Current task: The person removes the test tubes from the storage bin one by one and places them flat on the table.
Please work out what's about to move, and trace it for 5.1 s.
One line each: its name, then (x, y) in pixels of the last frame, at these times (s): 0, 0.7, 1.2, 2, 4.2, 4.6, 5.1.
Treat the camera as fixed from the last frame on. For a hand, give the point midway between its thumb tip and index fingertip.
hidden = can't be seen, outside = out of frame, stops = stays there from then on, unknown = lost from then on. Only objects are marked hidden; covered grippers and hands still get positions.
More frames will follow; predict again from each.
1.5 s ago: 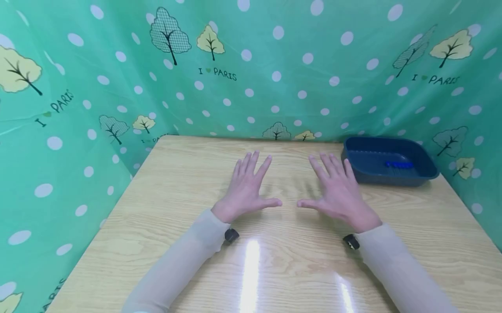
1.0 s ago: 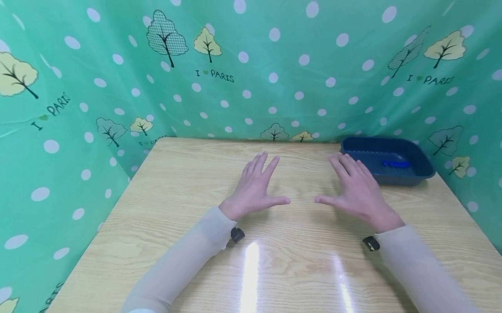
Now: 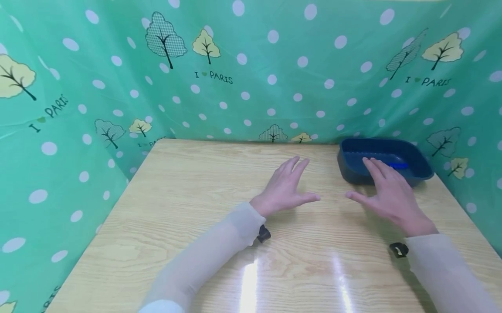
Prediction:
left hand: (312, 177) (332, 174) (340, 172) (346, 167) (350, 159) stops
right hand: (357, 177) (373, 169) (386, 167) (407, 162) (418, 167) stops

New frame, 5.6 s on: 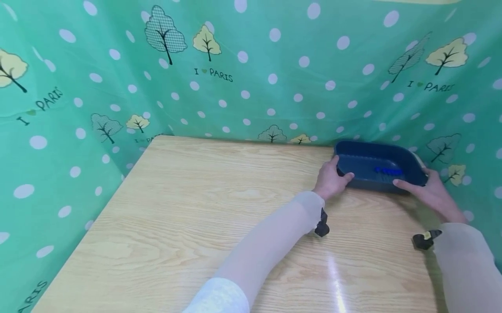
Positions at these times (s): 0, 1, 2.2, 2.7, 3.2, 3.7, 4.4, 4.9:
dark blue plastic storage bin: (379, 166) (375, 167) (371, 167) (369, 168) (366, 167) (364, 168) (362, 168) (360, 168)

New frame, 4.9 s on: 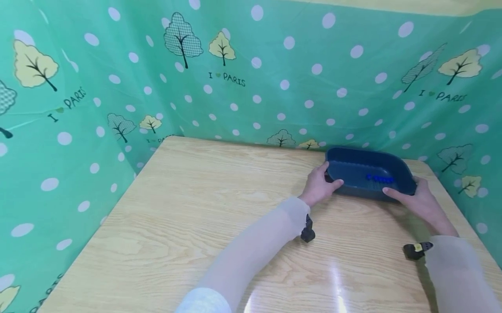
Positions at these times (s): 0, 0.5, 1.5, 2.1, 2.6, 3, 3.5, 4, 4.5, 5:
dark blue plastic storage bin: (369, 174) (368, 174) (365, 174) (362, 175) (359, 174) (358, 174) (357, 174) (356, 175) stops
left hand: (334, 170) (333, 171) (329, 171) (326, 171) (324, 172) (322, 171) (321, 172) (320, 172) stops

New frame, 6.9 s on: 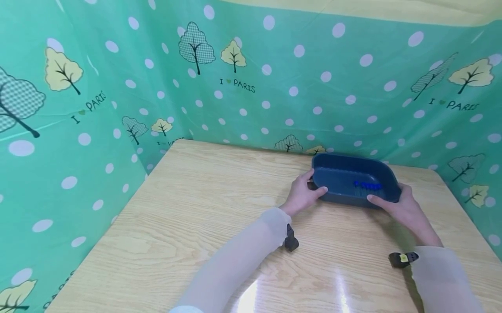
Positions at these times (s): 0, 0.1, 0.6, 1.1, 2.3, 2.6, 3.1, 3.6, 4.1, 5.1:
dark blue plastic storage bin: (355, 180) (355, 180) (354, 180) (352, 180) (352, 180) (351, 180) (349, 180) (348, 181) (346, 181) (342, 180)
left hand: (318, 178) (318, 178) (316, 178) (315, 178) (314, 178) (314, 178) (312, 178) (310, 178) (308, 178) (303, 179)

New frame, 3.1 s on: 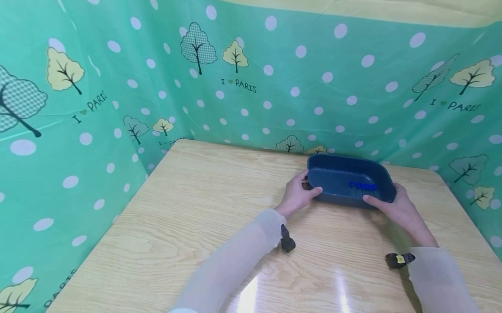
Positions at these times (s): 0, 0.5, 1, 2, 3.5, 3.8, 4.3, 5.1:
dark blue plastic storage bin: (351, 181) (349, 181) (347, 181) (343, 181) (338, 181) (337, 182) (334, 182) (331, 182)
left hand: (313, 178) (311, 178) (309, 179) (304, 179) (299, 179) (298, 179) (296, 179) (292, 179)

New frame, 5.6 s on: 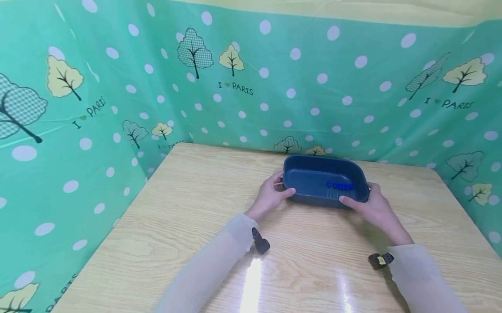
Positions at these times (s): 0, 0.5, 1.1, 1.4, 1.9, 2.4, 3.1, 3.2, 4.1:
dark blue plastic storage bin: (325, 182) (323, 182) (320, 182) (318, 181) (317, 182) (314, 182) (312, 183) stops
left hand: (287, 180) (285, 180) (281, 181) (280, 181) (278, 181) (275, 182) (273, 182) (273, 182) (269, 182)

